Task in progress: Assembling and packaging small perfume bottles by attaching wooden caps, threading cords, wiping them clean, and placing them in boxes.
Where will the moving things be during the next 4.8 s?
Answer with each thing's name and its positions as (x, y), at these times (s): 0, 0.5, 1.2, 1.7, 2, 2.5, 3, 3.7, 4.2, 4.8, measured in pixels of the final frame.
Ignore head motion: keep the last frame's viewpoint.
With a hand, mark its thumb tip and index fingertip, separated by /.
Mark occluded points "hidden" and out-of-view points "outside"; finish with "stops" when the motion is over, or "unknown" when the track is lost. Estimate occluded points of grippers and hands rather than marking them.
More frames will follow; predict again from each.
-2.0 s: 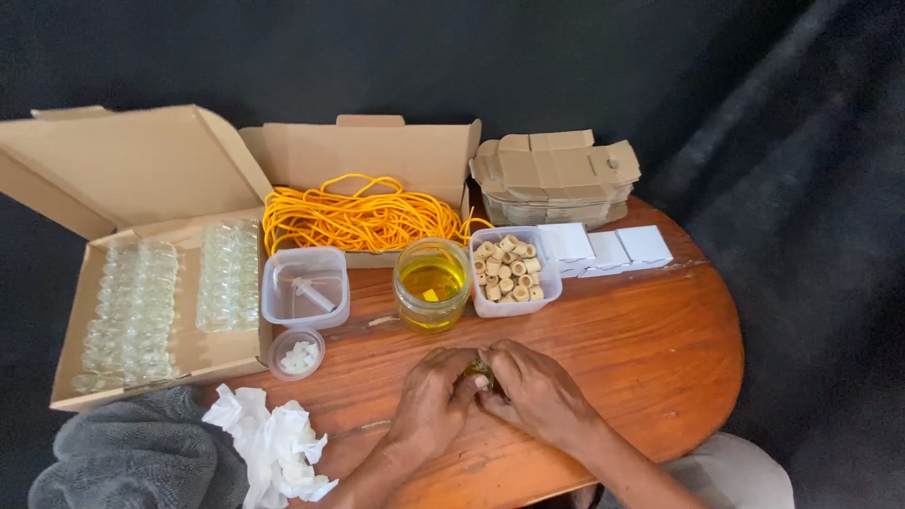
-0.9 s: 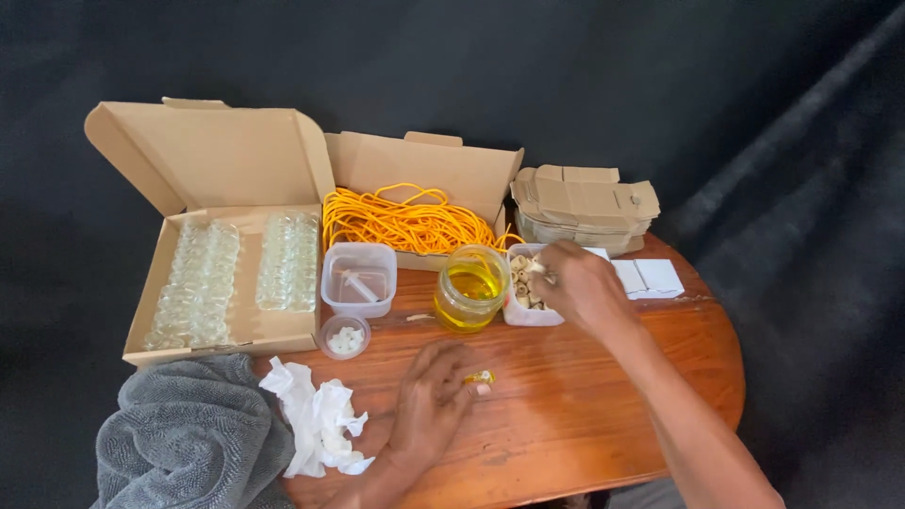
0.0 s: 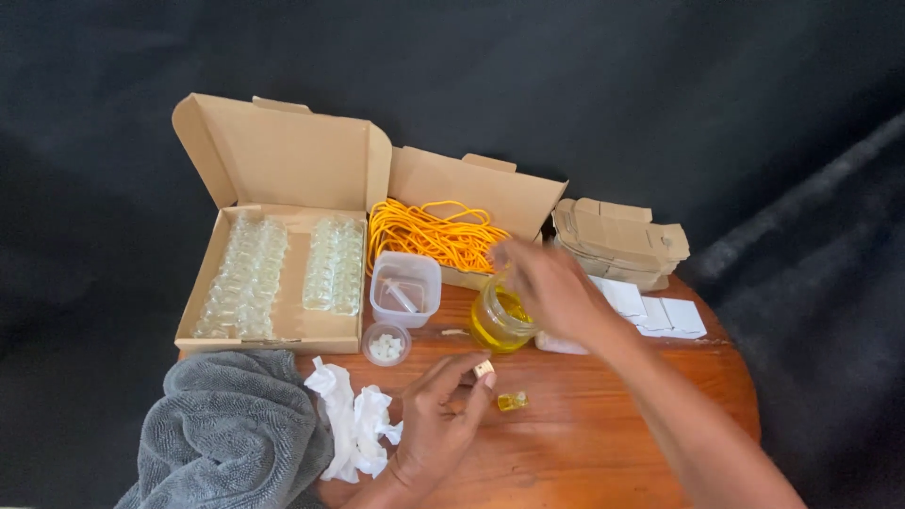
small glass bottle of yellow perfume: (512, 402) (512, 402) (512, 402) (512, 402) (512, 402) (480, 379) (487, 375) stops
wooden bottle cap: (484, 369) (495, 388) (488, 378) (529, 443) (527, 482) (529, 473) (519, 441) (515, 440) stops
length of orange cord: hidden hidden (609, 144) (662, 414) (619, 415) (608, 413) (634, 406) (639, 423) stops
left hand: (489, 376)/(489, 356) (494, 391)/(505, 378) (496, 386)/(497, 377) (534, 448)/(539, 443) (535, 491)/(538, 486) (537, 484)/(539, 474) (522, 453)/(524, 432) (521, 456)/(516, 436) (517, 446)/(515, 432) (517, 443)/(520, 420)
right hand: (521, 269)/(499, 270) (463, 241)/(466, 246) (668, 63)/(682, 49) (688, 382)/(682, 375) (528, 413)/(522, 379) (478, 389)/(476, 378) (558, 417)/(550, 407) (547, 429)/(541, 431) (544, 427)/(540, 430) (547, 427)/(534, 416)

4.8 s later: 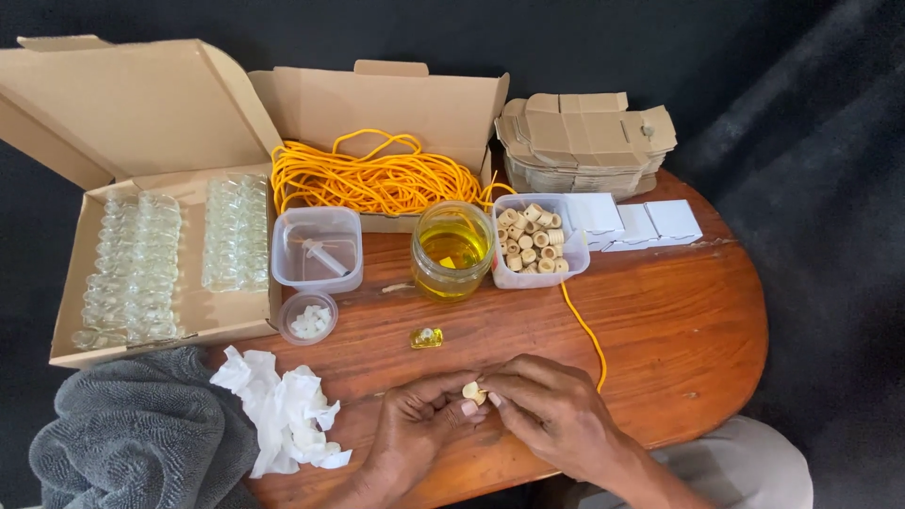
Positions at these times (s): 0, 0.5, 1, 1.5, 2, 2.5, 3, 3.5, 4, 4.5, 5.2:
left hand: (476, 405)/(480, 376) (485, 411)/(477, 391) (487, 411)/(487, 388) (486, 413)/(481, 393) (491, 425)/(485, 388) (486, 411)/(486, 379) (486, 409)/(485, 374) (485, 409)/(486, 376) (485, 411)/(487, 377) (482, 408)/(483, 376) (475, 404)/(469, 366)
right hand: (496, 391)/(480, 380) (498, 394)/(490, 387) (496, 398)/(488, 390) (491, 401)/(480, 389) (490, 410)/(478, 405) (486, 400)/(473, 395) (483, 396)/(475, 400) (483, 399)/(470, 403) (485, 401)/(467, 398) (485, 388)/(478, 385) (478, 396)/(477, 389)

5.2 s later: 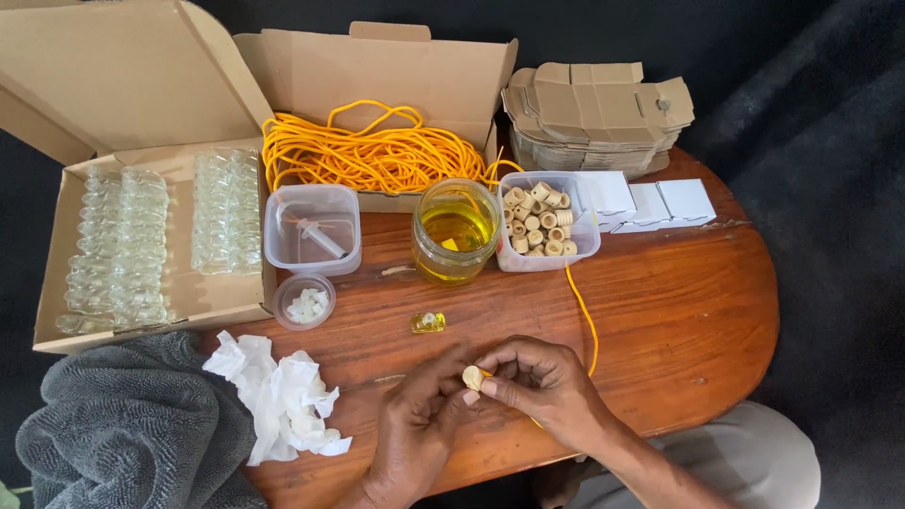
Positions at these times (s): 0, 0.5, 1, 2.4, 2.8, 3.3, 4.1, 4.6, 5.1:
wooden bottle cap: (474, 378) (478, 373) (476, 373) (474, 373) (478, 377) (478, 375) (488, 385) (509, 350) (506, 354)
length of orange cord: (594, 365) (593, 363) (594, 363) (595, 361) (594, 358) (594, 358) (598, 365) (479, 364) (447, 351)
left hand: (476, 391)/(470, 352) (469, 384)/(471, 366) (466, 384)/(466, 376) (467, 382)/(471, 364) (468, 383)/(477, 366) (468, 382)/(471, 378) (467, 397)/(473, 399) (421, 384)/(419, 381) (289, 335)/(291, 331)
right hand: (480, 384)/(479, 376) (480, 383)/(488, 374) (486, 384)/(485, 371) (495, 375)/(485, 365) (501, 379)/(487, 366) (496, 381)/(487, 365) (490, 393)/(478, 377) (506, 361)/(499, 348) (505, 363)/(504, 353)

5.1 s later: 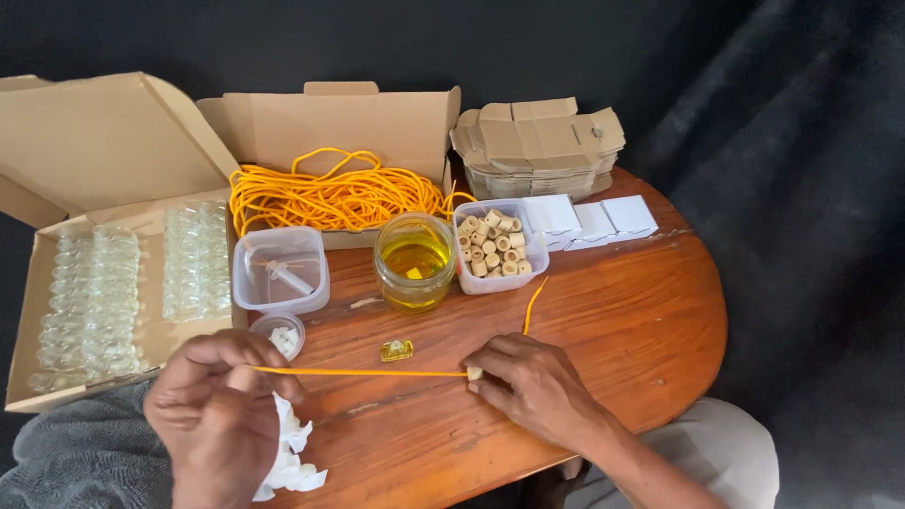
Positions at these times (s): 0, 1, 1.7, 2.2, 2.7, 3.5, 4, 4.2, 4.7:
wooden bottle cap: (474, 373) (315, 430) stops
length of orange cord: (410, 373) (462, 378) (430, 430) (433, 412) (499, 372) (425, 409) (343, 420) (344, 420) (336, 417)
left hand: (253, 370)/(256, 366) (409, 385)/(411, 379) (438, 392)/(436, 385) (459, 417)/(455, 395) (441, 434)/(430, 452) (423, 419)/(410, 378) (449, 417)/(455, 424) (448, 416)/(453, 424) (436, 408)/(446, 408)
right hand: (471, 381)/(470, 372) (539, 317)/(543, 325) (465, 414)/(443, 392) (476, 402)/(463, 400) (592, 302)/(583, 319) (459, 384)/(474, 396) (452, 400)/(462, 411) (452, 401)/(459, 415) (447, 417)/(431, 386)

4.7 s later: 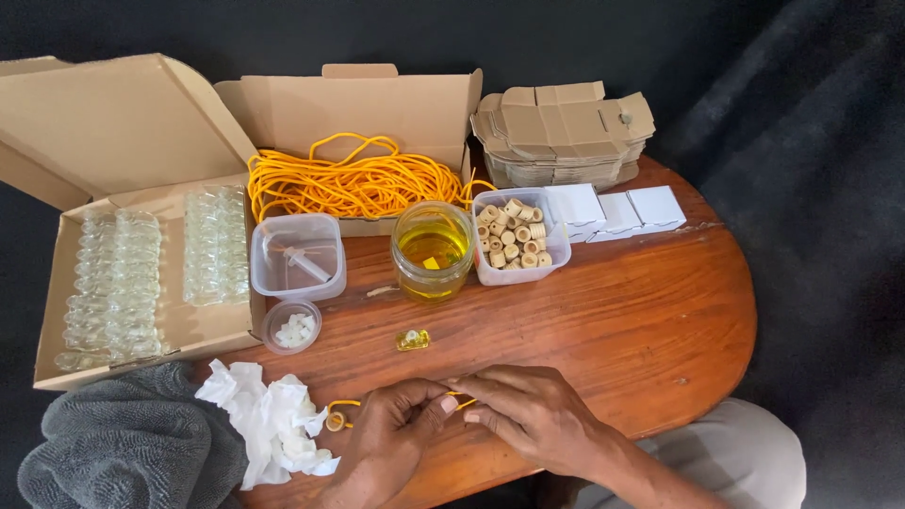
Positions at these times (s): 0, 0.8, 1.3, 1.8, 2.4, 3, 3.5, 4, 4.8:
length of orange cord: (355, 407) (364, 402) (381, 405) (382, 404) stops
left hand: (455, 401)/(465, 402) (459, 411)/(469, 395) (467, 414)/(475, 408) (471, 417)/(476, 410) (478, 422)/(473, 416) (471, 420)/(474, 417) (476, 420)/(476, 416) (474, 421)/(475, 418) (468, 410)/(476, 408)
right hand: (467, 412)/(451, 380) (477, 398)/(481, 401) (521, 237)/(520, 243) (501, 252)/(524, 256) (541, 244)/(546, 255) (533, 259)/(549, 253) (513, 268)/(536, 265) (544, 233)/(559, 230) (516, 262)/(516, 271)

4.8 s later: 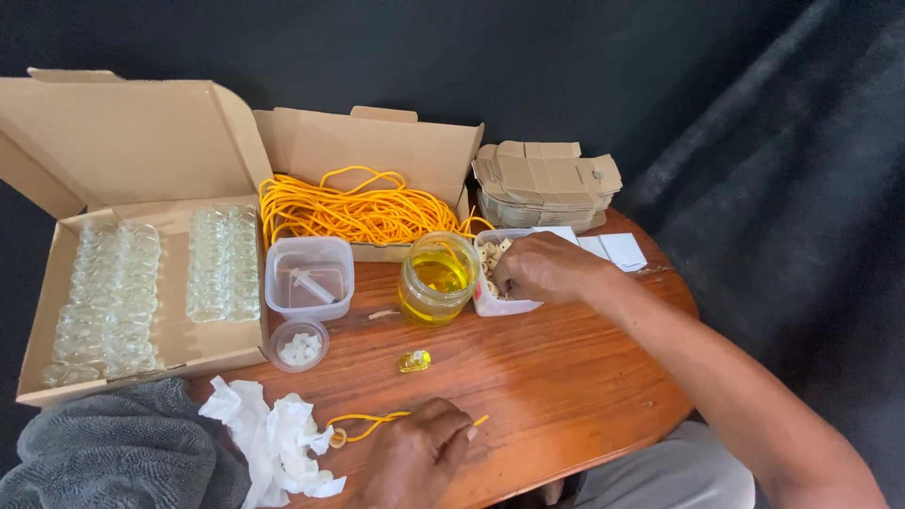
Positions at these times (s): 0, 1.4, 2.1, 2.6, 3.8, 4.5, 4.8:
wooden bottle cap: (338, 437) (338, 437) (338, 437) (338, 437) (444, 421) (457, 425) (457, 424)
length of orange cord: (385, 420) (367, 422) (380, 416) (383, 418) (525, 398) (487, 423) (491, 417)
small wooden bead: hidden (475, 398) (471, 407) (469, 417) (461, 419) (472, 424) (471, 423)
left hand: (465, 430)/(471, 428) (456, 416)/(471, 416) (458, 421)/(470, 414) (468, 425)/(473, 406) (456, 434)/(463, 433) (470, 427)/(469, 425) (467, 427)/(464, 422)
right hand: (508, 292)/(508, 301) (473, 404)/(476, 398) (474, 407)/(470, 402) (477, 413)/(475, 416) (592, 334)/(589, 341) (487, 418)/(476, 421) (483, 419)/(474, 415)

